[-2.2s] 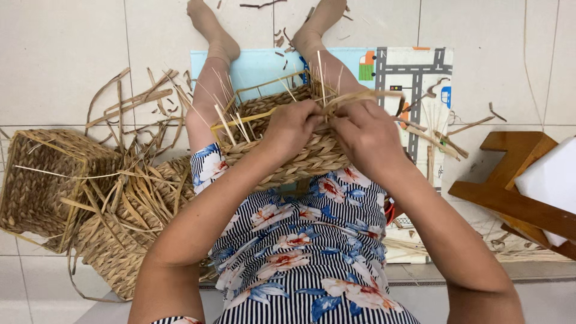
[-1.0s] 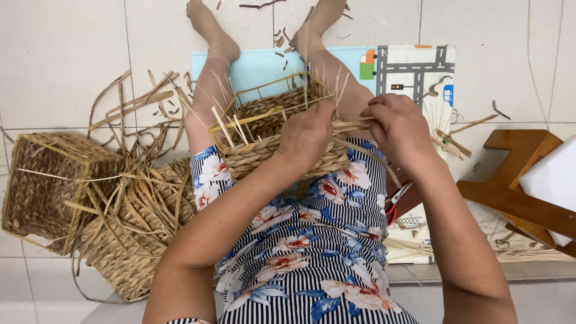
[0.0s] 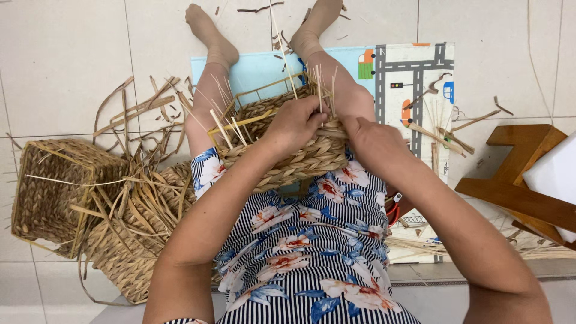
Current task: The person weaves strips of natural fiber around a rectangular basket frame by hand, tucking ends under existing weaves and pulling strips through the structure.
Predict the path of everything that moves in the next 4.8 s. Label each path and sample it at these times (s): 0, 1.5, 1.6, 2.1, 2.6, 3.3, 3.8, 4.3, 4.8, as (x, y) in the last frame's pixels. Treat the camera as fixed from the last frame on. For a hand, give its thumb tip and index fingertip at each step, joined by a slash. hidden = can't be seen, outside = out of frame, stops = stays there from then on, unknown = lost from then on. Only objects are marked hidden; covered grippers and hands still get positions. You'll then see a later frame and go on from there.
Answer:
partly woven rectangular basket with upright stakes: (281, 139) (280, 138) (281, 137) (281, 137) (280, 136) (284, 136) (282, 140) (290, 156) (310, 154)
left hand: (324, 115)/(322, 111) (326, 129)/(329, 122) (324, 128)/(324, 127) (325, 123)/(324, 119) (325, 127)/(323, 124) (339, 115)/(351, 101) (332, 112)/(336, 111) (326, 137)/(325, 140) (277, 202)/(284, 192)
right hand: (355, 142)/(352, 120) (339, 113)/(334, 109) (337, 118)/(330, 112) (336, 112)/(337, 107) (353, 103)/(353, 96) (407, 106)/(413, 101) (371, 137)/(372, 133) (414, 79)/(411, 76) (420, 91)/(420, 85)

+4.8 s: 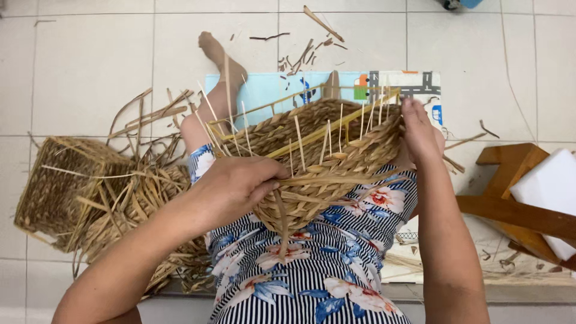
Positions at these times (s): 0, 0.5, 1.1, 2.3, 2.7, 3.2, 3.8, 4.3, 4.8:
partly woven rectangular basket with upright stakes: (308, 155) (304, 143) (302, 137) (297, 134) (299, 133) (301, 131) (296, 133) (290, 131) (287, 131)
left hand: (276, 187)/(283, 178) (223, 164)/(224, 165) (225, 150)/(223, 147) (236, 144)/(231, 147) (240, 148)/(241, 143) (247, 147)/(245, 141) (247, 146)/(247, 140) (245, 143)/(244, 141) (143, 216)/(137, 215)
right hand: (409, 105)/(410, 102) (388, 135)/(394, 126) (370, 123)/(384, 106) (274, 156)/(272, 148) (268, 184)/(274, 168) (270, 141)/(268, 137) (257, 171)/(256, 165) (267, 155)/(268, 152) (285, 141)/(292, 141)

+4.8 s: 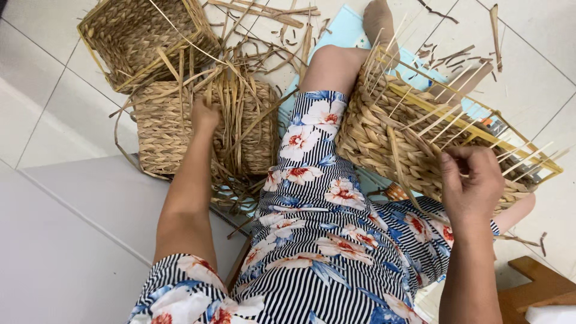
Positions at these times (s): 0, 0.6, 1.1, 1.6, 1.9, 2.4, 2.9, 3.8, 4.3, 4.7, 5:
partly woven rectangular basket with upright stakes: (436, 137) (436, 137) (436, 137) (436, 137) (436, 137) (445, 146) (450, 150) (444, 150) (438, 142) stops
long dried fiber strip: hidden (241, 114) (360, 165) (458, 175) (487, 175) (503, 204) (526, 207) (488, 150) (509, 140) (483, 175) (464, 184)
left hand: (216, 106)/(209, 101) (260, 134)/(255, 131) (344, 141)/(344, 134) (336, 120)/(335, 115) (384, 160)/(386, 154) (392, 124)/(391, 122) (400, 124)/(401, 114) (406, 135)/(407, 126) (403, 136)/(408, 132) (414, 137)/(416, 135) (413, 133)/(413, 127)
right hand: (445, 154)/(451, 158) (453, 166)/(464, 162) (371, 183)/(369, 176) (558, 228)/outside (491, 212)/(522, 196) (417, 151)/(420, 144) (412, 150)/(423, 145) (415, 151)/(403, 149) (442, 152)/(451, 147) (498, 196)/(498, 200) (554, 222)/(571, 224)

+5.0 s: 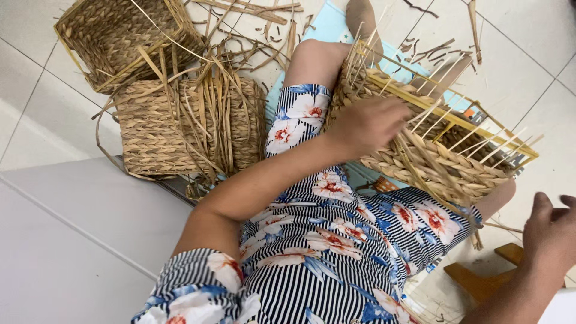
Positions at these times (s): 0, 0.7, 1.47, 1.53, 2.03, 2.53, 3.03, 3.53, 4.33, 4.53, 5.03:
partly woven rectangular basket with upright stakes: (425, 128) (429, 132) (429, 132) (429, 132) (429, 132) (429, 132) (447, 133) (447, 133) (441, 140) (442, 140) (447, 144)
long dried fiber strip: hidden (215, 99) (317, 59) (341, 104) (375, 142) (459, 172) (508, 187) (504, 175) (495, 178) (494, 179) (500, 183)
left hand: (399, 122)/(399, 116) (229, 122)/(221, 125) (287, 140)/(291, 144) (314, 156)/(318, 157) (274, 96)/(277, 90) (381, 144)/(383, 138) (399, 122)/(409, 107) (398, 129)/(403, 126) (405, 125)/(412, 126) (407, 128)/(414, 128) (408, 136)/(413, 131)
right hand: (539, 205)/(555, 206) (510, 184)/(525, 184) (363, 182)/(384, 151) (350, 185)/(368, 158) (498, 202)/(499, 200) unknown

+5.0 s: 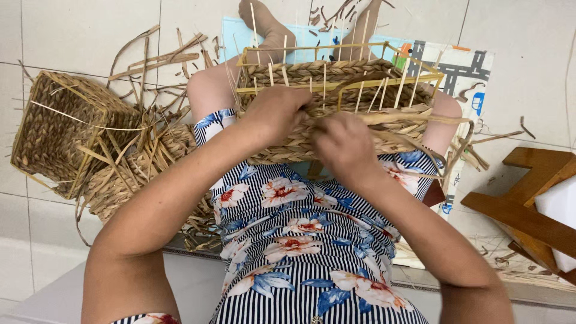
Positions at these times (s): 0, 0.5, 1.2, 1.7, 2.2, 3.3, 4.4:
long dried fiber strip: (405, 117) (388, 126) (396, 150) (386, 151) (423, 106) (408, 125) (413, 137)
left hand: (303, 116)/(306, 109) (300, 128)/(309, 115) (304, 109)/(299, 107) (310, 109)/(318, 98) (312, 121)/(319, 113) (312, 129)/(318, 121) (320, 111)/(323, 103)
right hand: (315, 137)/(316, 131) (314, 116)/(313, 107) (331, 117)/(333, 107) (407, 140)/(416, 111) (365, 102)/(362, 95) (328, 130)/(325, 119) (338, 139)/(343, 126)

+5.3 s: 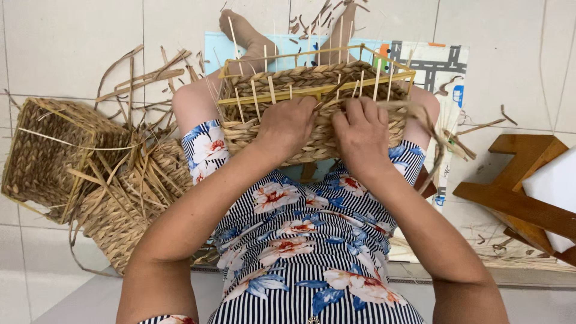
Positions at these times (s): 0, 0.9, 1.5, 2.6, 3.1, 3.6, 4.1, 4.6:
long dried fiber strip: (405, 106) (400, 107) (442, 82) (408, 117) (406, 119) (380, 104) (375, 87) (355, 57)
left hand: (313, 114)/(309, 110) (313, 110)/(308, 113) (313, 113)/(312, 112) (316, 113)/(311, 113) (313, 114)/(310, 114) (311, 113)/(310, 112) (313, 120)/(316, 112) (300, 115)/(301, 106)
right hand: (338, 133)/(336, 119) (347, 132)/(348, 119) (451, 106)/(495, 77) (347, 141)/(348, 126) (453, 144)/(483, 134) (355, 154)/(357, 140) (333, 114)/(333, 105) (321, 97)/(320, 90)

